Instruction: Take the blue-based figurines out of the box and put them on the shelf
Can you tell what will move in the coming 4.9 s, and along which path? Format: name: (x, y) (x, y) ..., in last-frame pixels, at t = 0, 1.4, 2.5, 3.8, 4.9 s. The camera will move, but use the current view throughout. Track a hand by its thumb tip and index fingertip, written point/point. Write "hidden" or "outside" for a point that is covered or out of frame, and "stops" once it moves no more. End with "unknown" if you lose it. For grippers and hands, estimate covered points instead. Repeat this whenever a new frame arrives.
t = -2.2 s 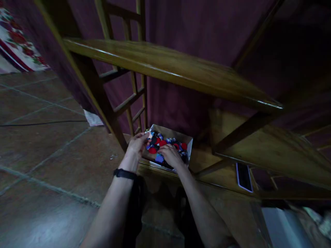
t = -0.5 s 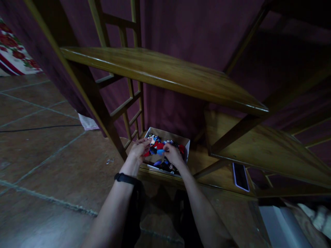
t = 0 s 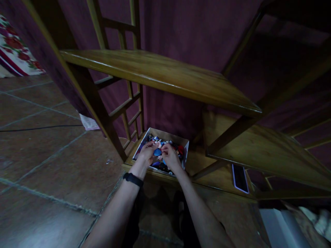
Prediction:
small blue and white figurine: (157, 145) (167, 145) (169, 145) (171, 147) (174, 148)
round blue figurine base: (158, 152) (161, 149) (165, 148) (167, 147) hidden
left hand: (162, 144)/(158, 144) (161, 147)/(161, 139) (165, 144)/(162, 147) (170, 149)/(169, 148) (170, 154)/(171, 150)
right hand: (164, 154)/(161, 151) (166, 146)/(168, 144) (168, 148)/(170, 143) (171, 149)/(174, 147) (173, 151)/(175, 148)

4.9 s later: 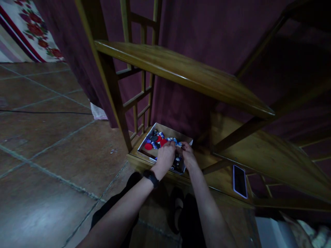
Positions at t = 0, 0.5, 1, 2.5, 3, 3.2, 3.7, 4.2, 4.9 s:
small blue and white figurine: (179, 145) (179, 145) (179, 146) (175, 143) (172, 141) (172, 143) (173, 150) (176, 164) (181, 160)
round blue figurine base: hidden (175, 142) (174, 142) (172, 147) (171, 147) (170, 149) (171, 156) (174, 170) (179, 166)
left hand: (174, 149)/(175, 146) (174, 152)/(177, 149) (174, 151)/(176, 149) (172, 146)/(171, 143) (170, 146)/(169, 142) (169, 148)/(168, 144) (170, 153)/(169, 150) (173, 166)/(171, 162) (179, 162)/(177, 159)
right hand: (177, 147)/(180, 144) (180, 148)/(180, 146) (181, 148)/(180, 147) (176, 146)/(176, 141) (175, 144)/(174, 140) (174, 146)/(173, 142) (178, 152)/(176, 149) (181, 166)/(180, 162) (186, 162)/(184, 159)

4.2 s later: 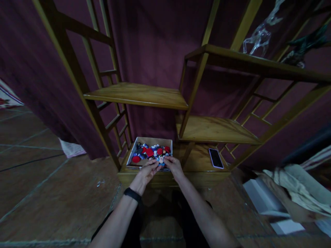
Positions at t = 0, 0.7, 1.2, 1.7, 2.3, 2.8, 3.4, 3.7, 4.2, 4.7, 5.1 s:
small blue and white figurine: (161, 160) (165, 157) (165, 154) (166, 154) (169, 155) (169, 155) (165, 154) stops
round blue figurine base: (161, 165) (165, 162) (165, 158) (165, 157) hidden hidden (165, 158) (166, 160) (165, 160) (164, 160) (163, 160)
left hand: (159, 163)/(157, 160) (164, 159)/(162, 157) (162, 156)/(162, 154) (166, 155)/(164, 154) (166, 160)/(170, 155) (166, 162)/(171, 158) (163, 156)/(162, 155) stops
right hand: (164, 159)/(164, 158) (168, 156)/(167, 155) (169, 153)/(168, 152) (167, 154)/(167, 152) (168, 157)/(167, 150) (169, 157)/(167, 152) (169, 154)/(167, 153) (169, 155)/(168, 154) (168, 155)/(166, 154) (166, 158)/(166, 153) (165, 160)/(165, 156)

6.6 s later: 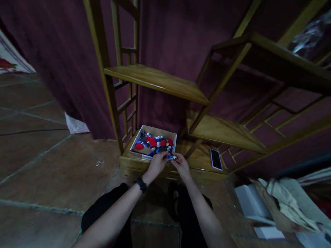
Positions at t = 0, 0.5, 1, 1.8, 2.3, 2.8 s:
small blue and white figurine: (173, 158) (175, 164) (179, 165) (183, 168) (209, 145) (214, 122)
round blue figurine base: (169, 158) (174, 170) (177, 171) (180, 174) (204, 149) (209, 126)
left hand: (169, 159)/(172, 156) (173, 169)/(173, 165) (178, 168)/(177, 166) (179, 170)/(179, 167) (172, 160)/(175, 154) (172, 158)/(173, 156)
right hand: (173, 161)/(173, 155) (177, 167)/(176, 164) (180, 167)/(178, 165) (182, 172)/(182, 166) (209, 151)/(209, 145) (212, 124)/(213, 122)

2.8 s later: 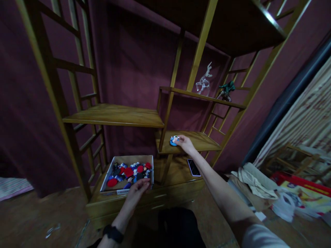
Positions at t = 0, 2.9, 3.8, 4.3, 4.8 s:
small blue and white figurine: (176, 139) (166, 135) (163, 136) stops
round blue figurine base: (173, 143) hidden (161, 139) stops
left hand: (149, 183)/(151, 180) (154, 199)/(158, 201) unknown
right hand: (174, 141)/(176, 139) (163, 138)/(164, 136) (163, 141)/(163, 135) (162, 142)/(162, 135) (165, 166)/(164, 163)

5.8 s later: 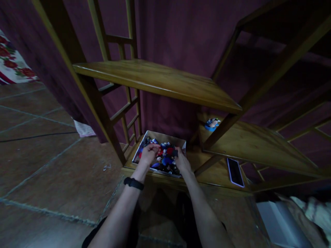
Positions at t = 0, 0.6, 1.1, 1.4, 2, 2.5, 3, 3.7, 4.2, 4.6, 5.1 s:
round blue figurine base: hidden hidden hidden hidden hidden (162, 151) (164, 153) (149, 146) (145, 143) (146, 143) (143, 141)
left hand: (159, 148)/(161, 147) (166, 160)/(168, 158) (166, 160)/(169, 155) (164, 158)/(166, 157) (166, 161)/(167, 157) (163, 152)/(162, 150) (166, 154)/(166, 150) (148, 147)/(147, 141) (145, 147)/(144, 140) (145, 146)/(145, 139) (142, 145)/(141, 138)
right hand: (176, 157)/(174, 150) (181, 157)/(177, 155) (181, 156)/(177, 154) (181, 156)/(176, 154) (179, 157)/(175, 155) (178, 153)/(174, 153) (169, 151)/(167, 151) (169, 160)/(167, 152) (172, 157)/(168, 151) (153, 168)/(150, 161) (173, 157)/(169, 155)

